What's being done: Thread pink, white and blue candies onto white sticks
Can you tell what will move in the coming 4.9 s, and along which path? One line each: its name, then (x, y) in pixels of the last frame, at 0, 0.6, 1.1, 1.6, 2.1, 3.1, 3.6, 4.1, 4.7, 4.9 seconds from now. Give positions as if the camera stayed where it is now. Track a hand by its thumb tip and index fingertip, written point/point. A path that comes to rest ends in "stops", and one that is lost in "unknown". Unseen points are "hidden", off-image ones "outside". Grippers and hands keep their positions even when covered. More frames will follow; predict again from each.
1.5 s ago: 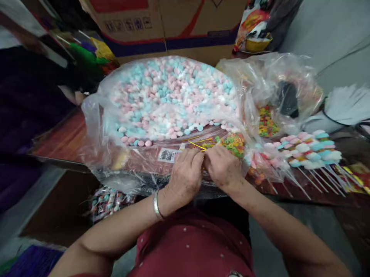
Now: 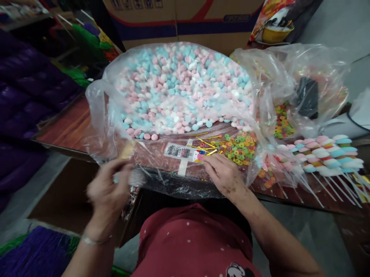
clear printed candy wrapper: (184, 152) (191, 153) (191, 152) (210, 177) (214, 179) (221, 186) (214, 188) (206, 184) (204, 178) (203, 179)
pink and white candy skewer: hidden hidden hidden hidden hidden hidden hidden (310, 166) (242, 175) (239, 177)
left hand: (148, 163)/(149, 162) (191, 154)/(185, 154) (190, 152)/(186, 158) (209, 176)/(205, 178) (214, 177)/(208, 186) (217, 185)/(214, 189) (214, 187)/(208, 193) (208, 181)/(205, 186) (206, 177)/(200, 182) (204, 176)/(198, 181)
right hand: (205, 162)/(199, 162) (214, 170)/(209, 172) (214, 164)/(211, 158) (216, 170)/(213, 175) (222, 176)/(220, 180) (236, 185)/(238, 173) (306, 187)/(300, 190) (336, 189)/(324, 184) (281, 186)/(273, 180) (280, 187)/(270, 180)

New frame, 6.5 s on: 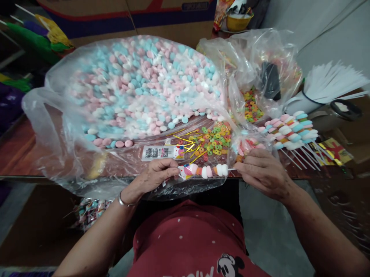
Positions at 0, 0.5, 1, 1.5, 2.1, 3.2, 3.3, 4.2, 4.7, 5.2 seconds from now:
clear printed candy wrapper: (180, 174) (180, 178) (181, 183) (179, 185) (192, 221) (180, 212) (181, 211) (187, 207) (162, 187) (151, 158)
pink and white candy skewer: (206, 172) (203, 176) (202, 179) (200, 181) (203, 203) (191, 202) (191, 200) (193, 202) (188, 187) (178, 173)
left hand: (181, 170)/(175, 178) (184, 176)/(178, 180) (184, 176)/(179, 185) (183, 177)/(180, 183) (206, 219)/(208, 199) (194, 233)/(193, 208) (195, 233)/(196, 206) (200, 223)/(199, 200) (130, 139)/(128, 129) (167, 153)/(171, 147)
right hand: (239, 169)/(231, 170) (234, 168)/(228, 168) (232, 169)/(228, 174) (228, 172)/(226, 177) (218, 186)/(221, 192) (212, 185)/(214, 189) (212, 184)/(212, 187) (208, 193)/(208, 201) (214, 192)/(210, 200) (200, 192)/(196, 199)

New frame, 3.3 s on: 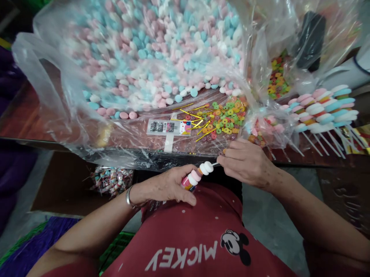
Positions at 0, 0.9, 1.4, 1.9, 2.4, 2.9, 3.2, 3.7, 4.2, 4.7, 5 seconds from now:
clear printed candy wrapper: (186, 184) (192, 181) (168, 160) (157, 123) (164, 130) (164, 122) (161, 120) (155, 124) (160, 125) (161, 128) (162, 127)
pink and white candy skewer: (197, 175) (199, 177) (195, 163) (186, 146) (191, 145) (186, 143) (185, 142) (183, 144) (185, 141) stops
left hand: (199, 205)/(202, 181) (204, 197)/(205, 176) (132, 95)/(129, 82) (176, 117)/(181, 114) (163, 115)/(177, 123) (178, 115)/(187, 125) (174, 119)/(187, 124) (161, 109)/(170, 117) (163, 111)/(174, 119) (162, 116)/(173, 120) (159, 114)/(172, 120)
right hand: (221, 161)/(221, 165) (215, 171)/(215, 178) (222, 170)/(217, 177) (207, 168)/(202, 175) (213, 163)/(207, 166) (204, 164)/(199, 170) (204, 163)/(198, 169) (203, 164)/(199, 170) (202, 163)/(199, 168) (207, 160)/(201, 163) (201, 162)/(198, 167)

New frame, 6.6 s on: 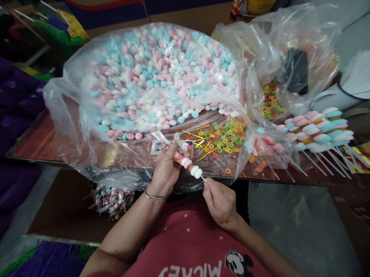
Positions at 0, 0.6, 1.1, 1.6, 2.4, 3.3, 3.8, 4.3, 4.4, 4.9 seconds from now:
pink and white candy skewer: (187, 163) (186, 163) (183, 166) (184, 167) (181, 169) (183, 166) (183, 165) (185, 162) (185, 161) (182, 165)
left hand: (177, 138)/(179, 148) (166, 136)/(178, 142) (175, 137)/(177, 143) (176, 137)/(181, 145) (168, 138)/(172, 140) (158, 141)/(172, 138) (164, 135)/(172, 141) (165, 135)/(177, 143) (165, 136)/(178, 144) (167, 139)/(173, 144)
right hand: (207, 185)/(201, 184) (202, 185)/(197, 193) (199, 191)/(198, 202) (201, 191)/(194, 188) (199, 190)/(197, 199) (202, 190)/(199, 196) (202, 187)/(197, 192) (202, 181)/(198, 189) (201, 183)/(198, 190) (198, 188)/(193, 193)

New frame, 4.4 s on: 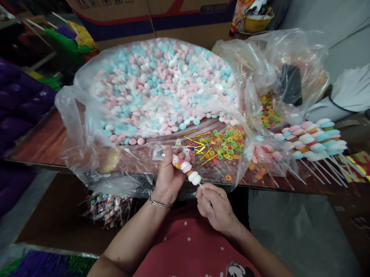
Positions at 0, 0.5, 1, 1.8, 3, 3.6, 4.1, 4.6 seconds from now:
clear printed candy wrapper: (170, 157) (169, 159) (175, 160) (171, 155) (170, 159) (180, 162) (179, 154) (187, 148)
pink and white candy skewer: (187, 168) (184, 172) (183, 175) (185, 173) (183, 171) (181, 164) (181, 158) (188, 152)
left hand: (168, 142)/(180, 150) (170, 146)/(175, 151) (179, 146)/(179, 154) (170, 146)/(178, 145) (167, 139)/(172, 140) (190, 153)/(188, 154) (195, 155)/(195, 156) (200, 165)/(205, 179)
right hand: (202, 190)/(199, 198) (199, 195)/(193, 201) (197, 200)/(194, 209) (202, 194)/(199, 205) (201, 192)/(201, 201) (196, 187)/(197, 197) stops

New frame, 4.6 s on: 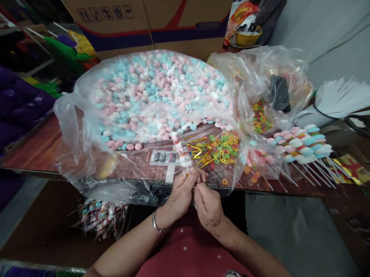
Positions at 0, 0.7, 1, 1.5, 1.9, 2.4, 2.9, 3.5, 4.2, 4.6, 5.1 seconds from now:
clear printed candy wrapper: (183, 152) (190, 151) (181, 216) (195, 194) (204, 180) (191, 155) (202, 155) (195, 152) hidden hidden (181, 138)
pink and white candy skewer: (184, 156) (190, 155) (180, 216) (193, 194) (201, 180) (190, 157) (200, 157) (194, 154) hidden hidden (180, 144)
gold twist tie: hidden hidden hidden hidden hidden hidden (187, 168) (180, 165) hidden hidden (176, 164)
left hand: (196, 169)/(201, 182) (201, 170)/(197, 186) (201, 207)/(188, 211) (191, 197)/(191, 202) (180, 185)/(185, 190) (184, 172)/(181, 179) (188, 169)/(188, 175) (187, 167)/(185, 171) (190, 193)/(195, 193) (189, 196)/(193, 200) (172, 162)/(181, 146)
right hand: (196, 190)/(195, 201) (212, 189)/(208, 183) (208, 201)/(195, 194) (201, 194)/(202, 199) (204, 166)/(200, 171) (201, 163)/(201, 163) (194, 168)/(198, 178) (192, 170)/(194, 179) (197, 193)/(196, 190) (198, 191)/(199, 193) (184, 160)/(182, 166)

